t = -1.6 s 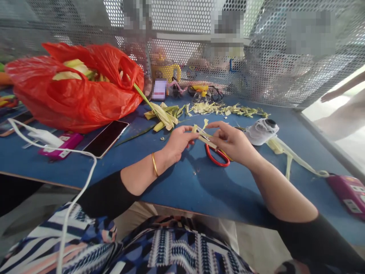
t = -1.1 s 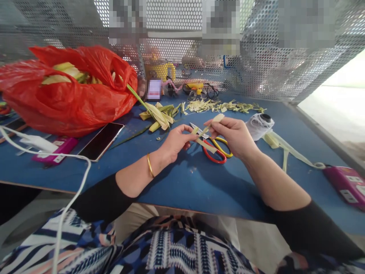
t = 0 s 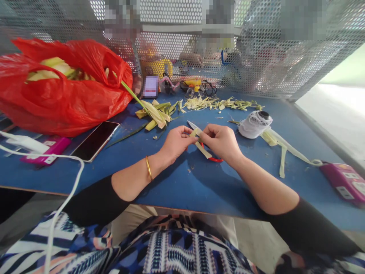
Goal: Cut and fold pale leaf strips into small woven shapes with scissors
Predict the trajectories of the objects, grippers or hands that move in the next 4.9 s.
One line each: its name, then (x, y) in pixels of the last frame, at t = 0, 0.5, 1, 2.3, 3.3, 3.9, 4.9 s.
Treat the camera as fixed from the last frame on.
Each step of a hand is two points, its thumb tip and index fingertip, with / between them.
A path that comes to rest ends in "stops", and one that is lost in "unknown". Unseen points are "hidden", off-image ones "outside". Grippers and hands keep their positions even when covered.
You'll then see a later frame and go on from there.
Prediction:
pale leaf strip weaving: (196, 135) (196, 137) (200, 142) (203, 150) (198, 137) (192, 130) (190, 129)
left hand: (197, 139)/(194, 136) (201, 139)/(195, 137) (204, 146)/(199, 143) (212, 161)/(203, 162) (204, 140)/(201, 144) (203, 136)/(195, 138) (193, 123)/(195, 132)
right hand: (202, 135)/(206, 142) (199, 136)/(203, 142) (198, 135)/(201, 139) (206, 121)/(211, 126) (202, 130)/(199, 129) (192, 144)/(194, 150) (197, 132)/(199, 136)

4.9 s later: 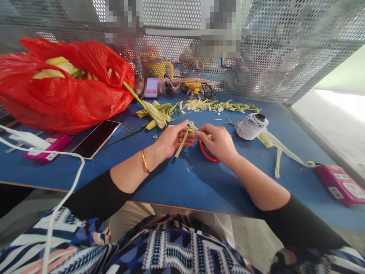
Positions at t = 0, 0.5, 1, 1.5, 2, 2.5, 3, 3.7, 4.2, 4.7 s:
pale leaf strip weaving: (189, 129) (193, 133) (199, 140) (199, 145) (202, 151) (199, 141) (196, 139) (192, 132) stops
left hand: (193, 123)/(195, 132) (195, 130)/(192, 133) (202, 139)/(199, 144) (204, 143)/(200, 150) (207, 153)/(206, 158) (203, 135)/(200, 144) (199, 136)/(198, 140) (199, 136)/(198, 133) (196, 132)/(196, 131) (199, 131)/(195, 133)
right hand: (196, 132)/(198, 136) (192, 138)/(199, 145) (197, 130)/(204, 136) (199, 127)/(203, 136) (194, 132)/(201, 139) (198, 130)/(200, 140) (203, 132)/(202, 137) (190, 147)/(193, 152) (199, 128)/(200, 132) (192, 138)/(198, 148)

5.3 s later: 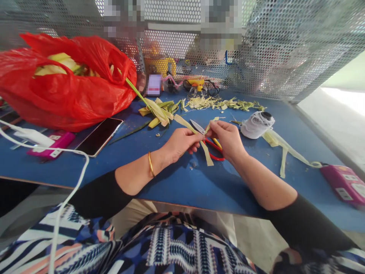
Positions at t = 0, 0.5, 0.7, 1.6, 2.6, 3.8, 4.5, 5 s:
pale leaf strip weaving: (203, 139) (222, 152) (216, 150) (208, 125) (198, 138) (191, 130) (190, 130) (192, 127)
left hand: (207, 136)/(204, 141) (232, 147)/(223, 163) (230, 144)/(225, 160) (209, 121)/(211, 130) (201, 139)/(200, 144) (194, 129)/(195, 131) (194, 129)/(191, 127) (196, 129)/(196, 126)
right hand: (208, 119)/(209, 131) (152, 145)/(147, 123) (142, 140)/(141, 121) unknown

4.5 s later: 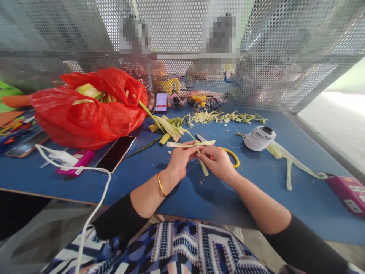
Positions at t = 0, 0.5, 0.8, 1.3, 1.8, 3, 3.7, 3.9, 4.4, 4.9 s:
pale leaf strip weaving: (198, 147) (200, 145) (200, 147) (206, 154) (208, 162) (208, 145) (208, 164) (204, 157) (200, 148) (198, 145)
left hand: (202, 146)/(199, 144) (204, 146)/(203, 143) (203, 146)/(201, 147) (210, 154)/(208, 157) (217, 165)/(210, 172) (203, 139)/(203, 146) (212, 164)/(212, 170) (206, 156)/(207, 161) (201, 148)/(205, 147) (203, 148)/(201, 143)
right hand: (197, 153)/(204, 164) (205, 145)/(203, 148) (202, 150)/(205, 156) (205, 143)/(209, 150) (200, 150)/(202, 155) (211, 145)/(208, 149) (203, 147)/(208, 154) (211, 141)/(214, 146) (204, 150)/(200, 155) (194, 162)/(190, 165)

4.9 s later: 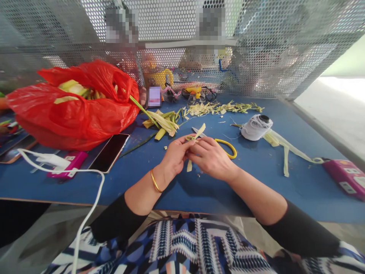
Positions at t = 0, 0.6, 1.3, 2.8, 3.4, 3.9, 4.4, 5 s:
pale leaf strip weaving: (193, 139) (199, 143) (196, 143) (200, 142) (197, 140) (201, 143) (201, 146) (202, 148)
left hand: (199, 142)/(197, 136) (205, 144)/(200, 140) (204, 146)/(201, 144) (203, 143)/(200, 141) (198, 141)/(192, 137) (206, 146)/(194, 143) (206, 146)/(197, 144) (209, 151)/(202, 148)
right hand: (190, 156)/(187, 159) (200, 140)/(205, 147) (201, 142)/(196, 144) (202, 137)/(204, 142) (206, 137)/(202, 138) (205, 135)/(205, 141) (205, 144)/(208, 149) (202, 144)/(204, 147)

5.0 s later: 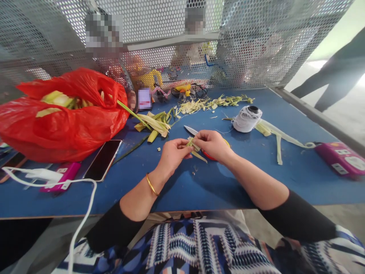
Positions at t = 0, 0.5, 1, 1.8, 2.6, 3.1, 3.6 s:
pale leaf strip weaving: (193, 145) (199, 153) (200, 150) (186, 142) (184, 139) stops
left hand: (201, 148)/(194, 145) (202, 156)/(201, 155) (208, 152)/(202, 155) (194, 139)/(191, 143) (194, 138)/(188, 142) (190, 134)/(188, 139) (188, 135)/(186, 140)
right hand: (194, 142)/(195, 144) (193, 141)/(196, 144) (199, 131)/(201, 136) (196, 136)/(193, 132) (183, 160)/(181, 163) (190, 139)/(192, 144) (192, 131)/(196, 144)

